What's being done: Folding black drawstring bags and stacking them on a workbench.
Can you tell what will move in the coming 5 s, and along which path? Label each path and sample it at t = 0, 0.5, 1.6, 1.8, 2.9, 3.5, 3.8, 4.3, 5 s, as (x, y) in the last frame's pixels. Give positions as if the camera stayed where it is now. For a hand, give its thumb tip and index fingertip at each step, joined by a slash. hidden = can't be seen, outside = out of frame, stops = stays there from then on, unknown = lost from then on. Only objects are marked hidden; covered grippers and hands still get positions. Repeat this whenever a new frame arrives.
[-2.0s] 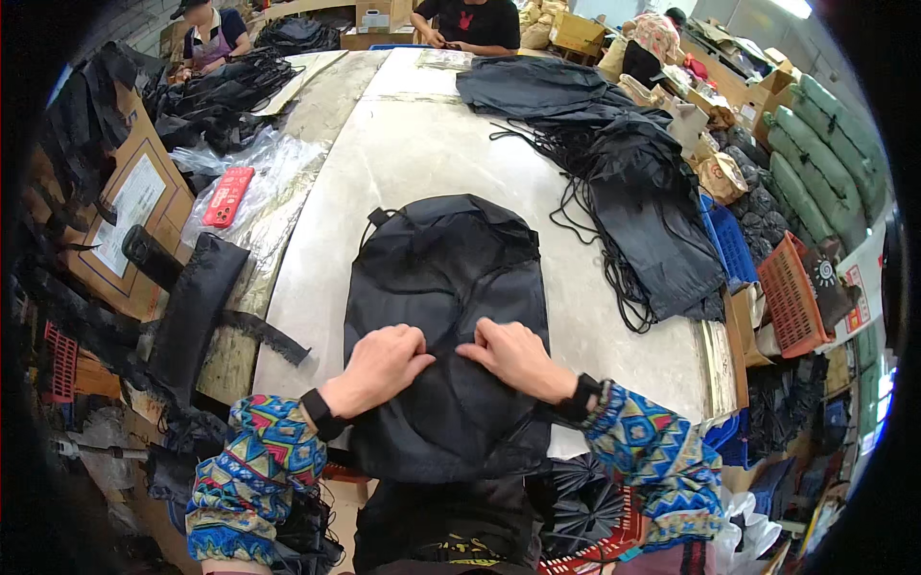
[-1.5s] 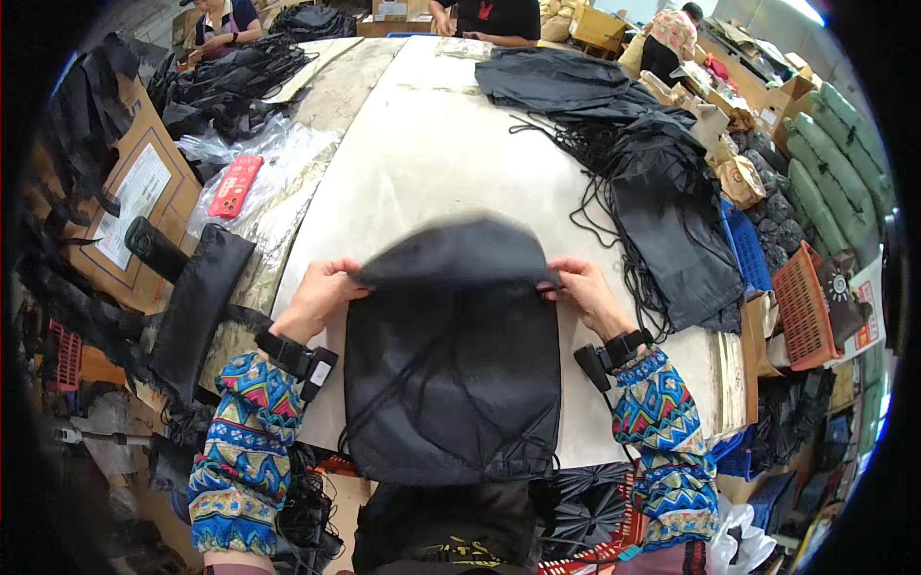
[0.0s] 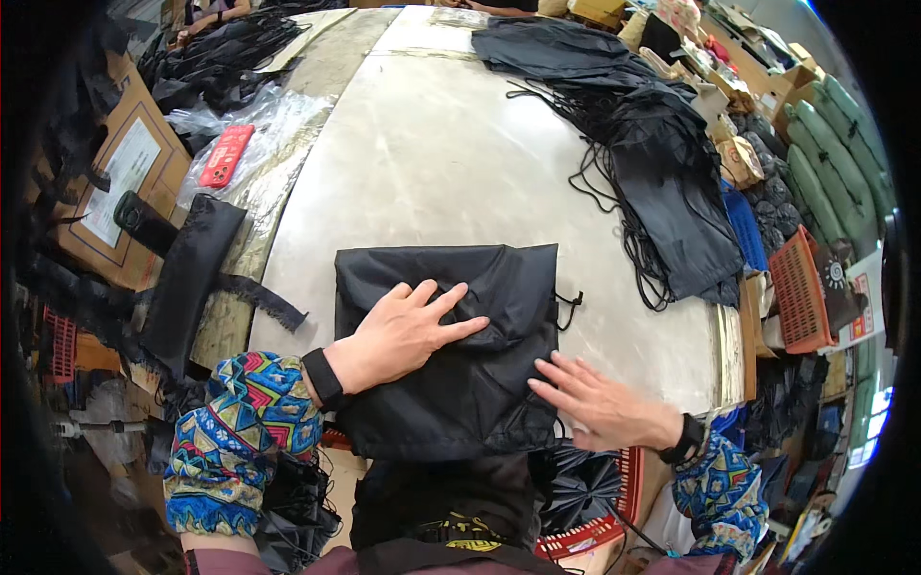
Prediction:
black drawstring bag: (449, 356) (453, 333) (450, 298) (449, 295) (440, 307) (450, 303) (434, 325) (201, 263) (184, 276)
left hand: (423, 334)/(485, 318) (419, 337)/(475, 320) (478, 321)/(477, 272) (480, 322)/(474, 272) (327, 252)/(322, 248) (431, 278)/(415, 257) (418, 298)/(408, 278) (172, 287)/(169, 289) (157, 287)/(150, 259)
right hand: (576, 425)/(535, 383) (535, 378)/(512, 345) (540, 276)/(545, 281) (486, 309)/(487, 263) (472, 322)/(480, 270) (485, 318)/(503, 260) (486, 328)/(495, 264) (514, 365)/(519, 312) (659, 244)/(656, 244)

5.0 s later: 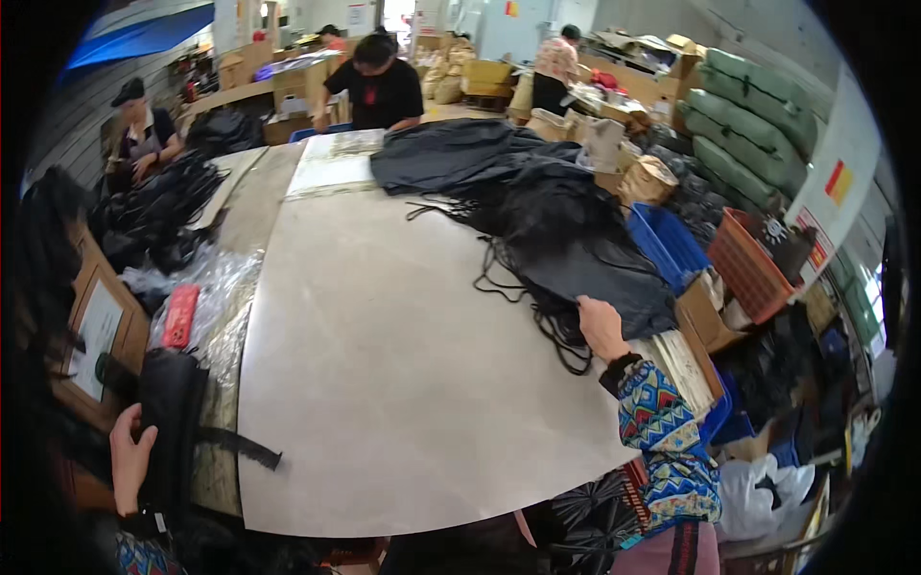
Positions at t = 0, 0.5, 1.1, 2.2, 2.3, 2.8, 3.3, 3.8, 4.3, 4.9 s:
black drawstring bag: (593, 266) (499, 467) (469, 450) (408, 416) (412, 414) (411, 412) (411, 439) (404, 446) (409, 448) (402, 438)
left hand: (148, 434)/(137, 409) (440, 405)/(412, 341) (263, 494)/(262, 503) (376, 381)/(379, 346) (372, 372)/(370, 354) (324, 386)/(306, 370) (311, 386)/(309, 371) (378, 372)/(390, 345) (373, 437)/(414, 410) (392, 473)/(409, 434)
right hand: (584, 305)/(581, 306) (486, 426)/(474, 383) (436, 419)/(432, 371) (534, 318)/(533, 326) (459, 354)/(458, 334) (454, 359)/(462, 348) (484, 348)/(472, 352) (453, 426)/(418, 413) (476, 428)/(450, 413) (484, 453)/(455, 435)

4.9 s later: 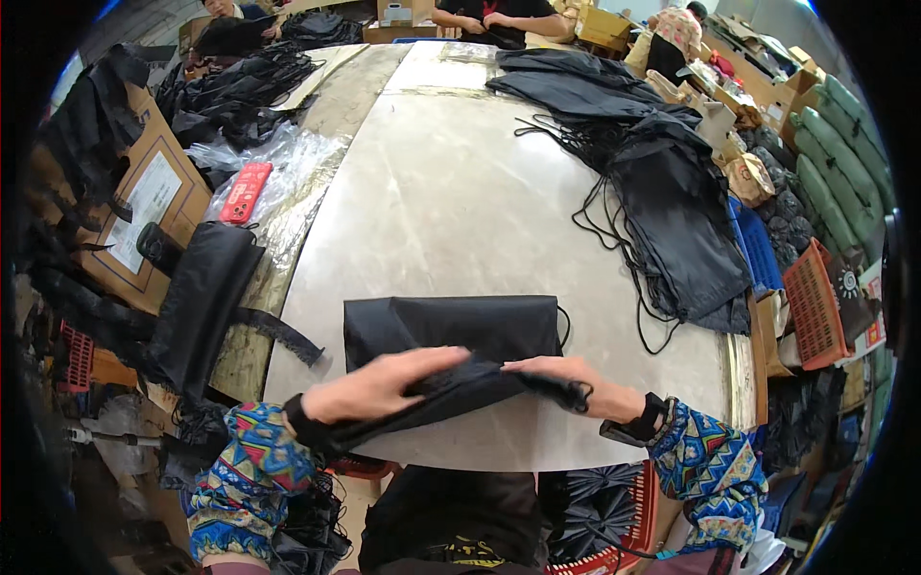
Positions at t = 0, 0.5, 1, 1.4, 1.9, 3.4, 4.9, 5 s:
black drawstring bag: (453, 359) (450, 333) (445, 333) (451, 336) (458, 341) (196, 290) stops
black drawstring bag: (682, 237) (682, 237) (682, 237) (682, 237) (682, 237) (692, 221) (467, 355) (466, 356)
left hand: (434, 396)/(465, 358) (372, 332)/(362, 334) (485, 375)/(476, 318) (475, 377)/(454, 322) (428, 330)/(419, 306) (149, 318)/(139, 280) (152, 506)/(165, 478) (315, 405)/(347, 397)
right hand: (537, 399)/(513, 370) (533, 324)/(527, 331) (536, 322)/(540, 333) (503, 359)/(506, 308) (495, 364)/(499, 312) (687, 257)/(687, 266) (441, 280)/(476, 227) (456, 284)/(476, 243)

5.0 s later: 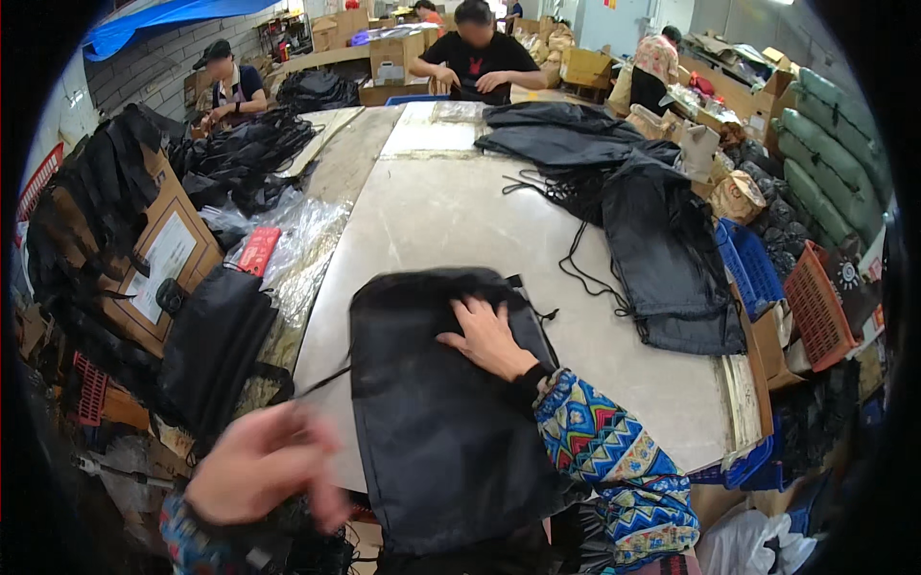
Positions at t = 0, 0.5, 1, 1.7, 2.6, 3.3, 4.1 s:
black drawstring bag: (449, 405) (433, 400) (415, 383) (426, 391) (417, 416) (418, 412) (419, 391)
left hand: (314, 451)/(341, 445) (424, 387)/(434, 356) (423, 371)/(428, 323) (342, 338)/(330, 331) (422, 328)/(428, 312) (432, 417)/(458, 389) (360, 398)/(370, 401)
right hand: (441, 340)/(456, 300) (544, 304)/(543, 308) (541, 321)/(523, 294) (516, 316)/(522, 307) (509, 393)/(475, 372) (547, 435)/(515, 419) (511, 366)/(506, 368)

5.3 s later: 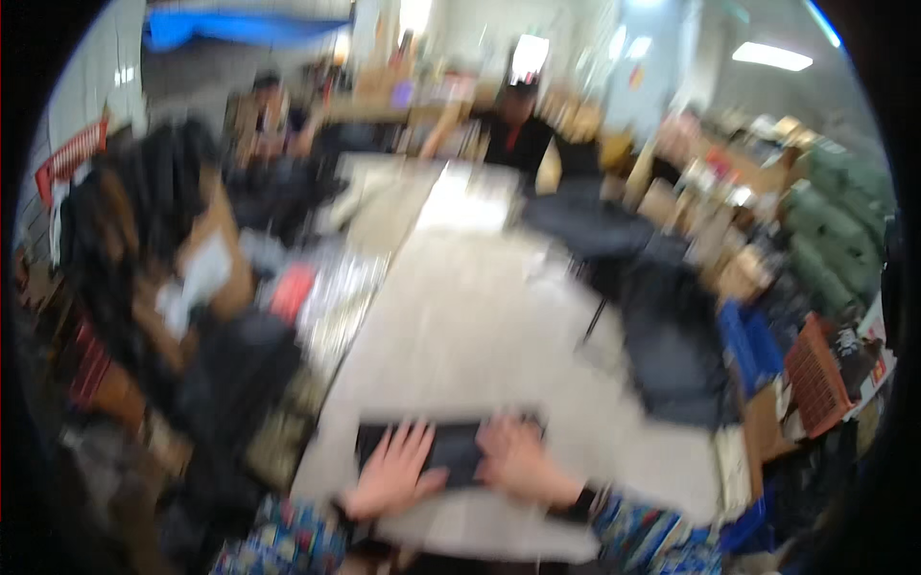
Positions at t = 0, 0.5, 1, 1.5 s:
black drawstring bag: (450, 451) (457, 449) (235, 368) (243, 375)
left hand: (444, 477)/(428, 431) (436, 443)/(431, 426) (203, 358)/(200, 348) (218, 355)/(212, 345)
right hand: (486, 476)/(480, 440) (485, 467)/(485, 429) (506, 474)/(497, 447) (507, 477)/(500, 448)

